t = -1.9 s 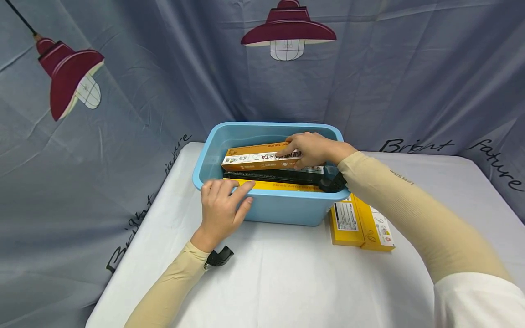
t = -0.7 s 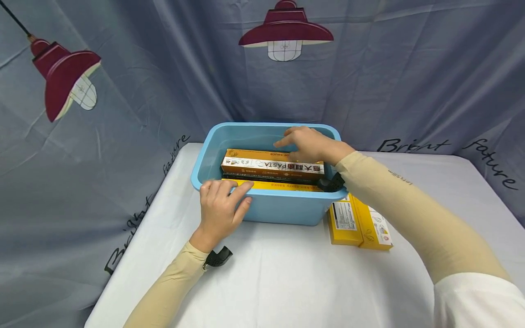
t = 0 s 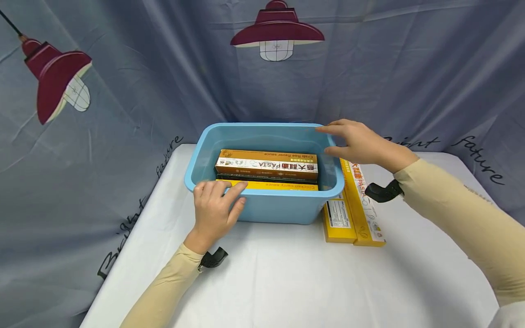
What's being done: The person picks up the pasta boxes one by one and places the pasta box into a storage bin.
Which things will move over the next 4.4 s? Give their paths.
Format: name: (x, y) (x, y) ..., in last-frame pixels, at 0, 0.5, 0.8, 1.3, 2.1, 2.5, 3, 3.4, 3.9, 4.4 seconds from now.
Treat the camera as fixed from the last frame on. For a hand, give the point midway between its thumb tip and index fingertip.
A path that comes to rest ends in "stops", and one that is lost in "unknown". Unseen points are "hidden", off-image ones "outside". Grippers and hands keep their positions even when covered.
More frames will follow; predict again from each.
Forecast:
yellow pasta box with orange lettering: (361, 198) (361, 198) (361, 198) (361, 197) (365, 204) (381, 212) (386, 214) (385, 213) (385, 213) (390, 210)
right hand: (326, 141) (357, 163) (357, 182) (353, 197) (363, 210) (387, 223) (392, 225) (392, 225) (393, 226) (397, 222)

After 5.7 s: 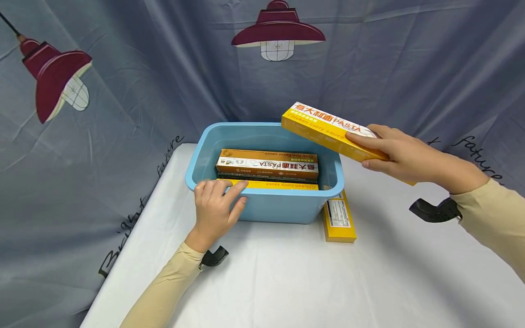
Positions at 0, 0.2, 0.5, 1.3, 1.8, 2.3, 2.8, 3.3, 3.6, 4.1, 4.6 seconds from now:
yellow pasta box with orange lettering: (348, 140) (328, 142) (305, 144) (265, 169) (263, 170) (265, 172) (265, 172) (265, 173) (266, 174) (266, 179) (266, 180)
right hand: (361, 152) (342, 153) (319, 154) (277, 180) (274, 182) (272, 185) (272, 185) (273, 186) (273, 185) (280, 184) (287, 181)

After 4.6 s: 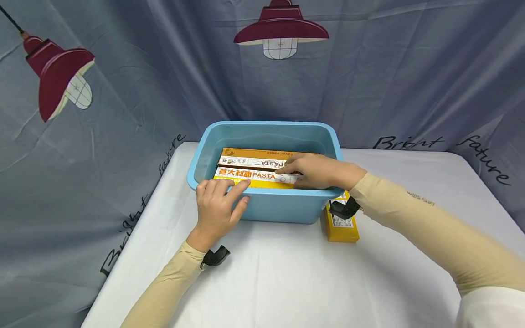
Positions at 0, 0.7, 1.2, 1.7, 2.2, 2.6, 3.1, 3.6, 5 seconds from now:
yellow pasta box with white labels: (341, 219) (341, 219) (341, 219) (341, 219) (343, 204) (348, 200) (363, 201) (362, 202) (390, 150)
right hand: (290, 180) (342, 151) (353, 164) (339, 189) (334, 198) (342, 207) (357, 205) (356, 205) (392, 154)

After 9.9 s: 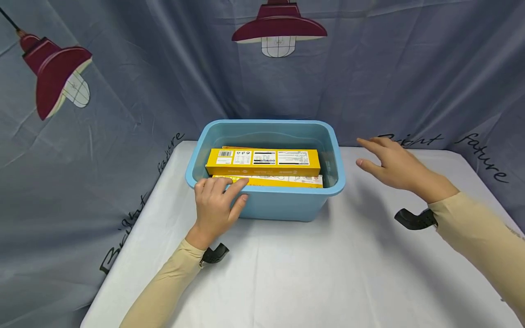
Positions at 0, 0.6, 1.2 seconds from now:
right hand: (363, 151) (389, 157) unknown

